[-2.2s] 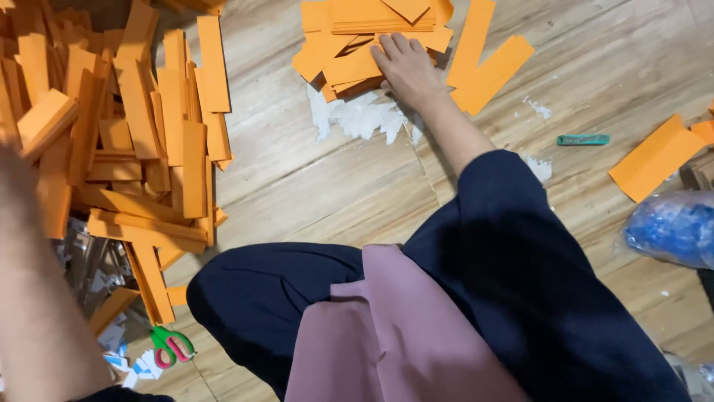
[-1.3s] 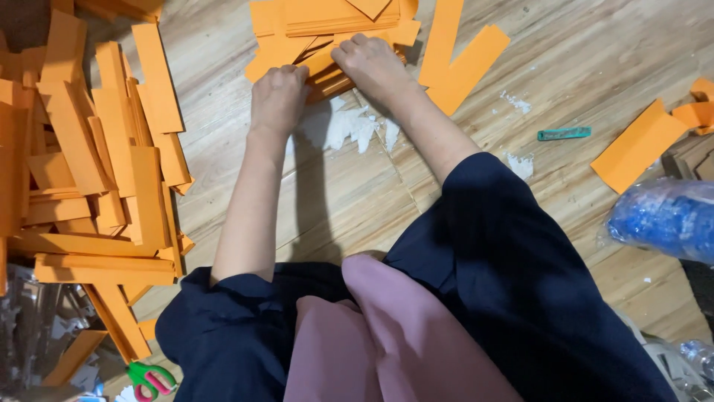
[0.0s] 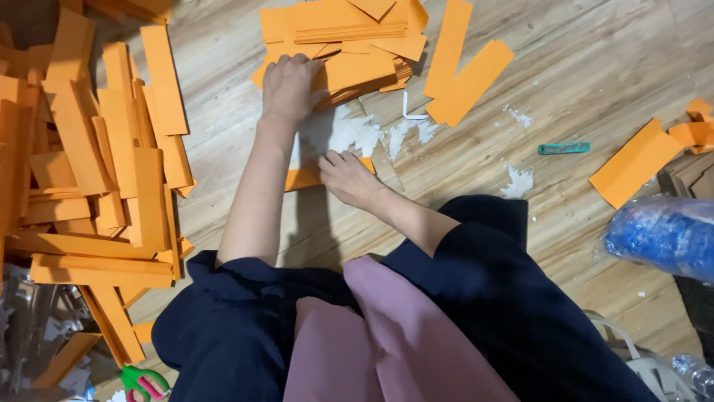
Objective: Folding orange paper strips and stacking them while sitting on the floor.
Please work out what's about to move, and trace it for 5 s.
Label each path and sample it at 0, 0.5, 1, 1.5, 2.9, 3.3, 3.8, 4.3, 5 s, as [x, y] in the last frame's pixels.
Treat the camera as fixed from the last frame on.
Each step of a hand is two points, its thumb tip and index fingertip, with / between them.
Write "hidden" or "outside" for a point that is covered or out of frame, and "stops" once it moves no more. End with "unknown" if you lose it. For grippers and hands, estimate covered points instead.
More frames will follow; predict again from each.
bunch of orange paper strips: [326, 173] [328, 173] [326, 175] [330, 173] [287, 220] [309, 205] [312, 203] [307, 218] [309, 207]
left hand: [325, 92]/[315, 74] [317, 93]/[316, 90] [316, 89]/[319, 95] [347, 99]/[318, 79] [278, 227]/[268, 218] [296, 224]/[275, 216] [285, 219]/[289, 215] [295, 234]/[302, 225] [288, 221]/[284, 227]
right hand: [334, 174]/[332, 178] [333, 174]/[329, 176] [337, 180]/[330, 182] [333, 174]/[320, 163] [305, 234]/[319, 171] [341, 195]/[332, 183] [342, 188]/[334, 189] [303, 234]/[304, 228] [303, 219]/[316, 213]

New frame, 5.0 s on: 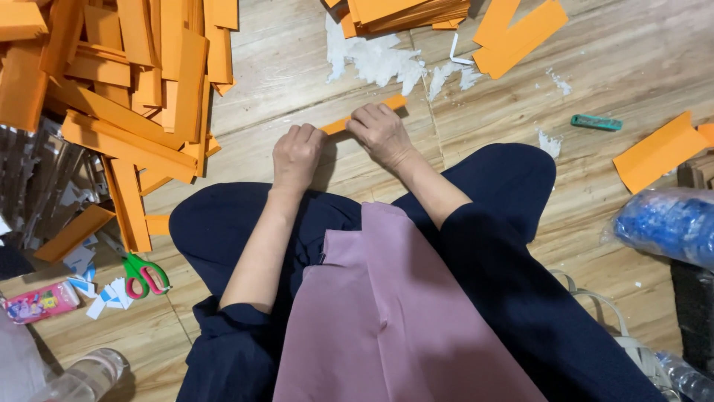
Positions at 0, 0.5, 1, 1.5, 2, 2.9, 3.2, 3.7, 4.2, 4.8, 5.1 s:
bunch of orange paper strips: [348, 122] [355, 128] [350, 127] [351, 127] [357, 125] [331, 129] stops
left hand: [323, 135]/[318, 140] [327, 146]/[325, 150] [320, 144]/[324, 145] [326, 147]/[317, 144] [344, 142]/[342, 141] [330, 144]/[325, 145] [325, 143]/[321, 141] [329, 128]/[332, 132] [340, 139]/[337, 135] [351, 133]/[346, 131] [348, 135]/[345, 132]
right hand: [343, 128]/[355, 128] [345, 140]/[354, 140] [350, 135]/[353, 137] [356, 134]/[351, 132] [355, 142]/[359, 134] [335, 135]/[342, 137] [337, 135]/[344, 135] [336, 131]/[343, 129] [355, 132]/[362, 131] [360, 127]/[362, 128] [368, 126]/[370, 125]

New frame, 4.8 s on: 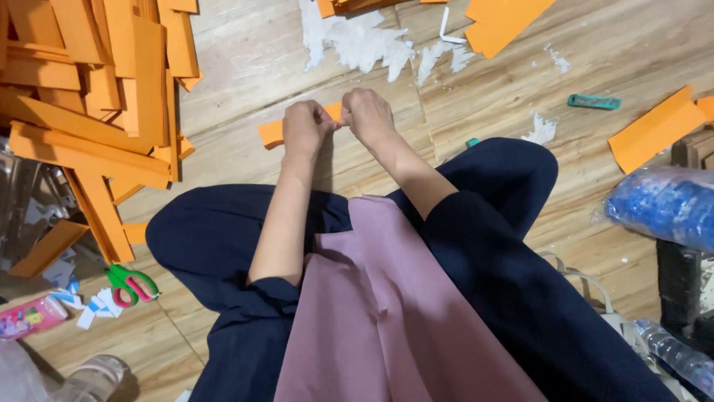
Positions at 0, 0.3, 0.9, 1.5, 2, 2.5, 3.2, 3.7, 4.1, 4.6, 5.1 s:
bunch of orange paper strips: [316, 121] [314, 121] [319, 118] [299, 131] [308, 141] [307, 145] [290, 150] [284, 165] [285, 176] [284, 175] [297, 130]
left hand: [335, 126]/[330, 125] [332, 127]/[329, 124] [334, 127]/[326, 120] [278, 145]/[274, 147] [283, 157]/[280, 155] [312, 169]/[290, 134] [283, 129]/[287, 126] [266, 139]/[266, 126] [252, 138]/[263, 149] [242, 137]/[248, 142] [282, 118]/[249, 93]
right hand: [344, 118]/[347, 120] [353, 116]/[355, 116] [361, 104]/[363, 99] [345, 147]/[335, 127] [352, 144]/[350, 137] [333, 163]/[336, 157] [321, 172]/[327, 167] [318, 188]/[322, 185] [318, 194]/[322, 188] [315, 191]/[321, 186] [319, 161]/[319, 161]

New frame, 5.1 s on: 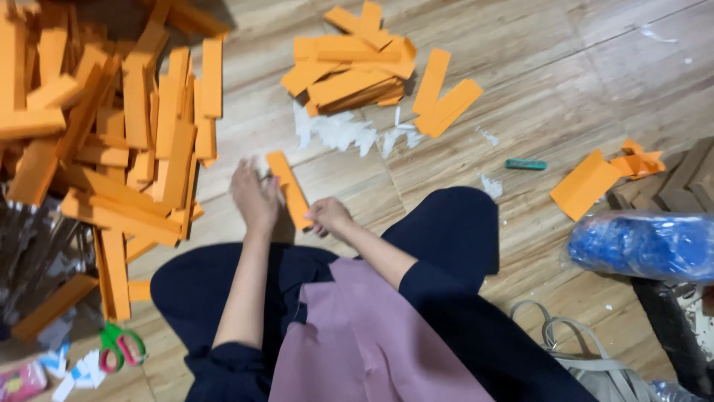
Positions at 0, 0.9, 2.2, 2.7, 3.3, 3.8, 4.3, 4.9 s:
small teal creasing tool: [525, 164] [525, 164] [299, 175] [286, 134] [288, 156] [305, 197] [324, 229] [295, 165]
left hand: [277, 178]/[254, 158] [309, 195]/[296, 162] [309, 209]/[280, 160] [312, 212]/[276, 159] [310, 211]/[276, 159] [303, 216]/[278, 158] [305, 223]/[280, 162] [306, 220]/[281, 165]
right hand: [307, 216]/[308, 217] [427, 154]/[430, 152] [300, 179]/[303, 174] [288, 140]/[285, 129] [298, 160]/[292, 154] [317, 197]/[311, 197] [334, 232]/[328, 226] [298, 171]/[300, 165]

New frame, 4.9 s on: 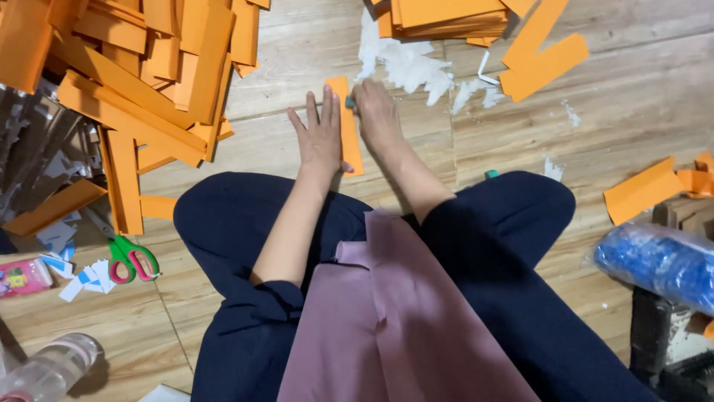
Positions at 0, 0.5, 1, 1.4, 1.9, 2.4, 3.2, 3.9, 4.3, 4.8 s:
bunch of orange paper strips: [344, 126] [343, 126] [338, 129] [335, 125] [351, 143] [365, 119] [350, 144] [347, 149] [361, 141] [360, 140]
small teal creasing tool: [353, 102] [347, 85] [374, 176] [453, 130] [475, 133] stops
left hand: [351, 170]/[335, 98] [349, 171]/[335, 93] [347, 173]/[326, 102] [336, 130]/[346, 115] [356, 151]/[365, 146] [376, 173]/[366, 157] [361, 157]/[358, 153] [355, 156]/[353, 155] [334, 151]/[345, 156] [318, 149]/[336, 153]
right hand: [351, 109]/[358, 103] [363, 92]/[353, 84] [371, 165]/[373, 171] [456, 140]/[460, 126] [389, 144]/[381, 160] [402, 138]/[401, 138] [388, 145]/[389, 137] [377, 169]/[380, 158] [389, 155]/[394, 149] [389, 154]/[392, 150]

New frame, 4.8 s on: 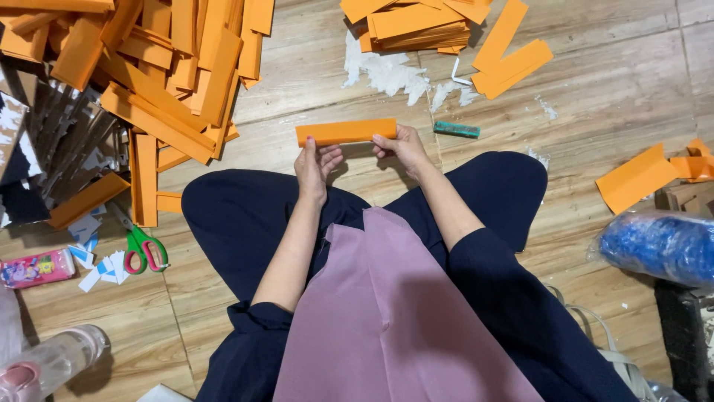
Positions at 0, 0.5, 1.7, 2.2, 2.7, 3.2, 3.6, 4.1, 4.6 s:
bunch of orange paper strips: [347, 132] [347, 133] [328, 141] outside [145, 44] stops
bunch of orange paper strips: hidden hidden [413, 18] [413, 18] [413, 18] [423, 14] [423, 7] outside [350, 126]
left hand: [309, 137]/[326, 143] [311, 140]/[321, 146] [346, 149]/[346, 148] outside [329, 42]/[332, 36] [384, 42]/[384, 25] [386, 32]/[392, 15] [376, 2]/outside [333, 132]/[336, 129]
right hand: [371, 139]/[375, 137] [371, 137]/[375, 135] [359, 150]/[360, 164] [359, 145]/[359, 153] [359, 161]/[366, 163] [355, 156]/[360, 160] [357, 151]/[361, 156] [350, 151]/[360, 157] [361, 118]/[361, 118]

